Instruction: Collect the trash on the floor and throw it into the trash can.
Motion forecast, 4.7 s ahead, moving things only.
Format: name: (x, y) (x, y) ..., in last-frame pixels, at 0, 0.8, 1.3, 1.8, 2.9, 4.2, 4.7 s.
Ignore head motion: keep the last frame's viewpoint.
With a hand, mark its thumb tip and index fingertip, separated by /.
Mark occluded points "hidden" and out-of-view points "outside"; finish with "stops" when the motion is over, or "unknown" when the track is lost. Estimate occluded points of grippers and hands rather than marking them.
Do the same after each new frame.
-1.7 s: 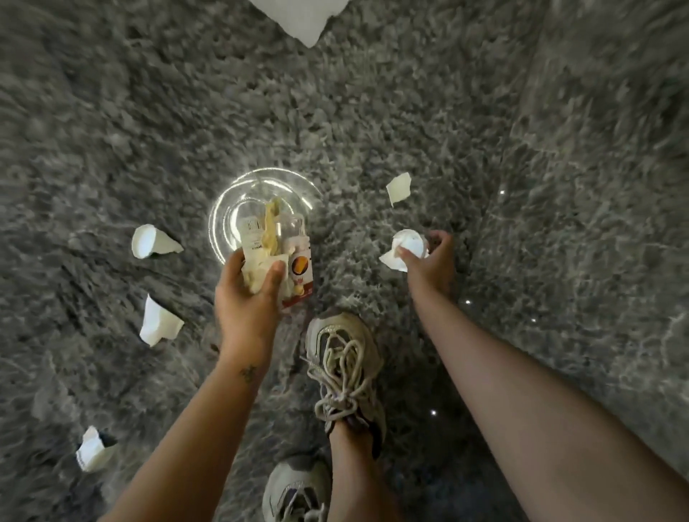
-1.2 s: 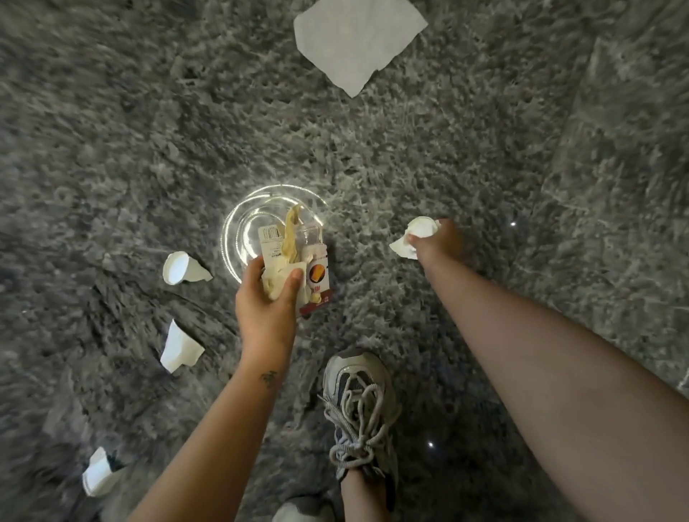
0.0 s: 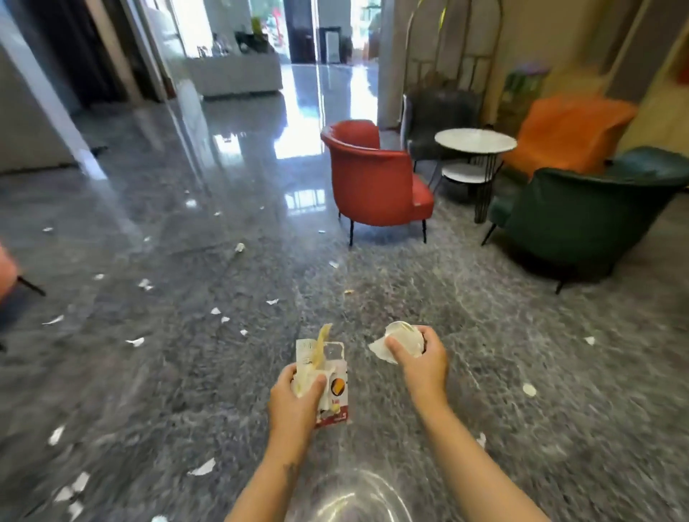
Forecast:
bundle of snack packaging and scraps: (323, 379) (44, 158) (13, 110) outside outside outside outside
torn white paper cup: (398, 341) (124, 133) (71, 98) (22, 80) outside outside outside
left hand: (321, 377)/(315, 366) (46, 158)/(35, 152) (15, 110)/(6, 106) outside outside outside outside
right hand: (388, 340)/(402, 334) (121, 138)/(125, 130) (67, 102)/(71, 98) (19, 84)/(21, 77) outside outside outside

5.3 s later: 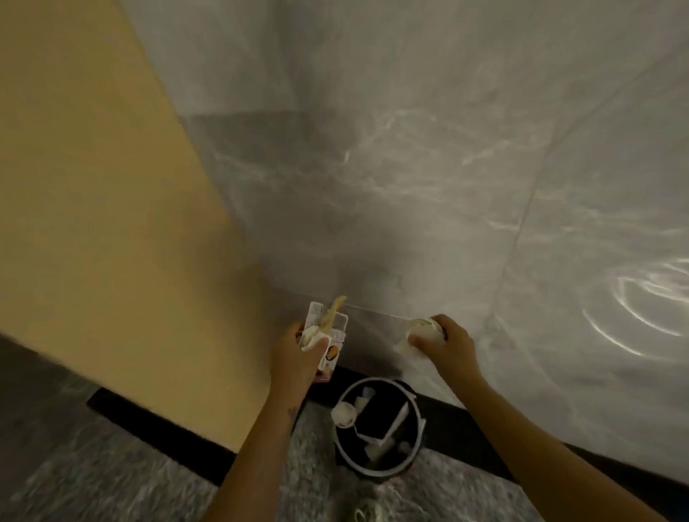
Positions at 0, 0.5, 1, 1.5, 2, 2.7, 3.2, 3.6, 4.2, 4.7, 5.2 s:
bundle of snack packaging and scraps: (324, 338) (354, 367) (365, 389) (370, 390) hidden hidden hidden hidden hidden hidden hidden
torn white paper cup: (422, 335) (410, 394) (386, 403) (385, 393) hidden hidden hidden hidden hidden hidden hidden
left hand: (323, 336)/(319, 325) (355, 369)/(350, 362) (365, 392)/(360, 389) (371, 390)/(367, 393) (378, 366)/(377, 359) (669, 367)/(680, 348) unknown
right hand: (411, 337)/(418, 332) (407, 389)/(413, 389) (382, 398)/(393, 398) (380, 402)/(387, 400) (383, 371)/(384, 370) outside unknown

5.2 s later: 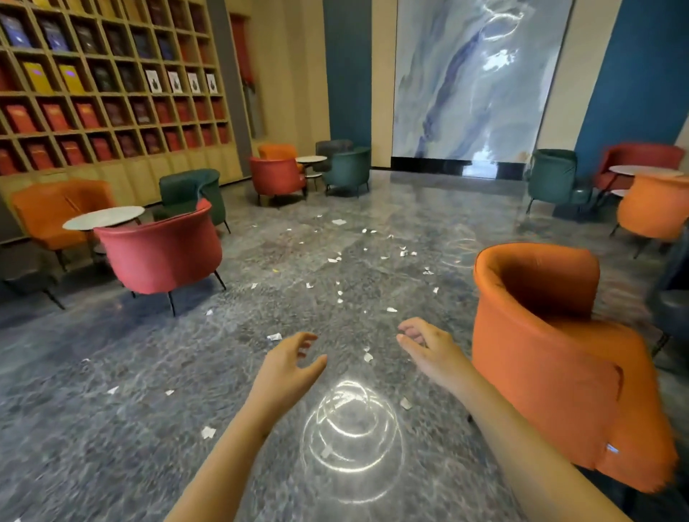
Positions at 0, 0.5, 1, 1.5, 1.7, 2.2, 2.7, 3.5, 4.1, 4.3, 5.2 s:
left hand: (326, 353)/(317, 335) (354, 232)/(349, 225) (350, 191)/(346, 186) (370, 167)/(368, 164) (376, 161)/(374, 159) (379, 153)/(377, 152) (381, 148)/(379, 147) (350, 145)/(346, 145) (332, 150)/(329, 150) (330, 155)/(328, 155) (322, 198)/(320, 200)
right hand: (396, 334)/(396, 329) (384, 231)/(385, 233) (370, 194)/(371, 197) (388, 172)/(389, 175) (390, 164)/(391, 166) (388, 153)/(389, 155) (390, 149)/(390, 151) (357, 146)/(355, 145) (331, 152)/(328, 152) (326, 158)/(323, 158) (317, 203)/(315, 204)

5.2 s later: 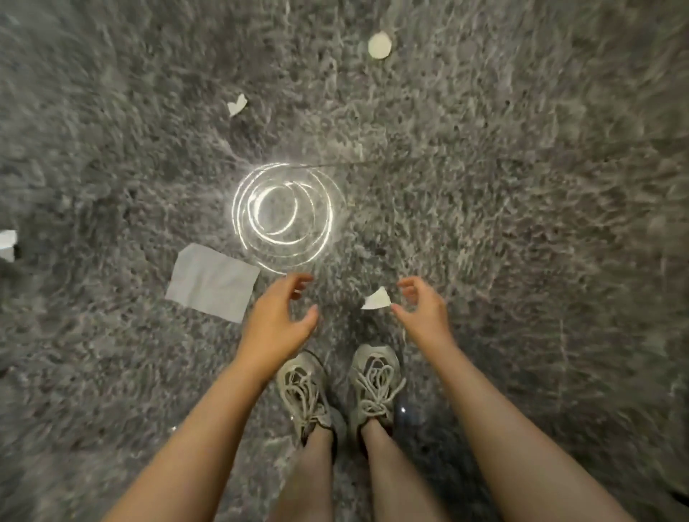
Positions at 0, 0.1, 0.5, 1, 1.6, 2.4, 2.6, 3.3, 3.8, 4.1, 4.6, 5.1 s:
white paper napkin: (212, 282) (212, 282) (212, 282) (216, 274) (279, 272) outside (259, 11) (274, 58) (201, 63) (186, 107) (195, 50) (188, 30)
small white paper cup scrap: (377, 299) (377, 299) (377, 299) (351, 292) (291, 270) outside (259, 7) (275, 52) hidden hidden hidden hidden
round paper cup base: (379, 45) (379, 45) (379, 45) (379, 45) (379, 45) (379, 45) (379, 45) (326, 25) (206, 69) (189, 108) (198, 52) (190, 33)
small notched paper scrap: (237, 104) (237, 104) (237, 104) (237, 104) (237, 104) (237, 104) (237, 104) (237, 104) (237, 104) (237, 104) (193, 41) hidden
left hand: (318, 306)/(315, 276) (307, 304)/(305, 279) (277, 301)/(267, 284) (224, 281)/(208, 271) (280, 278)/(285, 265) (248, 5)/outside (253, 14)/(256, 2) (267, 51)/(264, 55) (189, 64)/(189, 64) (172, 104)/(175, 105) (185, 44)/(188, 48) (184, 30)/(179, 25)
right hand: (390, 304)/(396, 286) (380, 302)/(387, 287) (374, 306)/(383, 286) (354, 292)/(354, 285) (287, 265)/(291, 257) (384, 8)/(390, 2) (383, 1)/outside (316, 26)/(323, 21) (222, 46)/(219, 50) (242, 104)/(236, 97) (205, 49)/(207, 46) outside

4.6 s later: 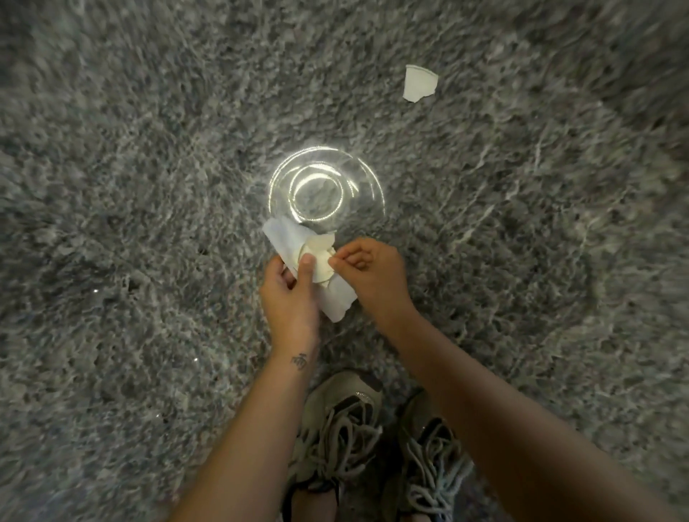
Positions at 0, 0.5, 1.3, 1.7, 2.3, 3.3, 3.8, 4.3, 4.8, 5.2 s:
white paper napkin: (312, 269) (327, 226) (561, 342) hidden hidden outside outside hidden hidden hidden
round paper cup base: (315, 264) (327, 221) hidden hidden hidden hidden hidden hidden hidden hidden
squarish paper cup rim piece: (420, 83) (419, 83) (607, 332) hidden hidden outside outside hidden hidden hidden
left hand: (307, 252)/(308, 249) (323, 215)/(322, 207) (574, 323)/(566, 302) unknown
right hand: (329, 260)/(334, 260) (418, 85)/(430, 67) (624, 366)/(614, 384) unknown

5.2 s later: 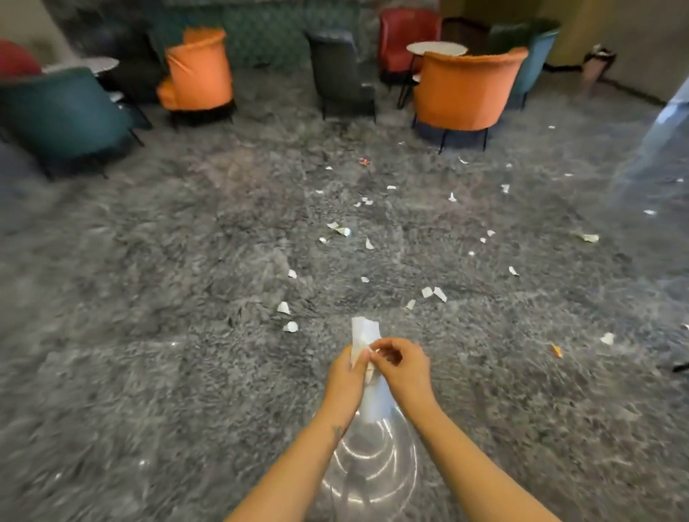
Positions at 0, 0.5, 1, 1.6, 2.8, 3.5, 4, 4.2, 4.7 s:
white paper napkin: (370, 364) (256, 286) (216, 238) (259, 274) (268, 299) stops
paper cup bottom with torn side: (291, 326) (291, 326) (291, 326) (291, 326) (286, 327) (266, 298) (263, 300) (261, 300) (262, 294)
large paper cup wall piece: (283, 308) (283, 308) (283, 308) (283, 308) (283, 308) (283, 308) (281, 312) (279, 311) (270, 296)
left hand: (369, 351)/(376, 355) (248, 274)/(255, 279) (210, 230)/(214, 236) (254, 269)/(255, 273) (267, 294)/(269, 294) (267, 294)/(269, 293) (263, 297)/(263, 297) (261, 297)/(261, 296) (265, 294)/(267, 292)
right hand: (371, 355)/(370, 349) (292, 272)/(291, 269) (265, 245)/(263, 244) (284, 299)/(283, 295) (287, 325)/(287, 323) (269, 299)/(270, 296) (280, 312)/(284, 307) (280, 311)/(282, 307) (272, 297)/(276, 294)

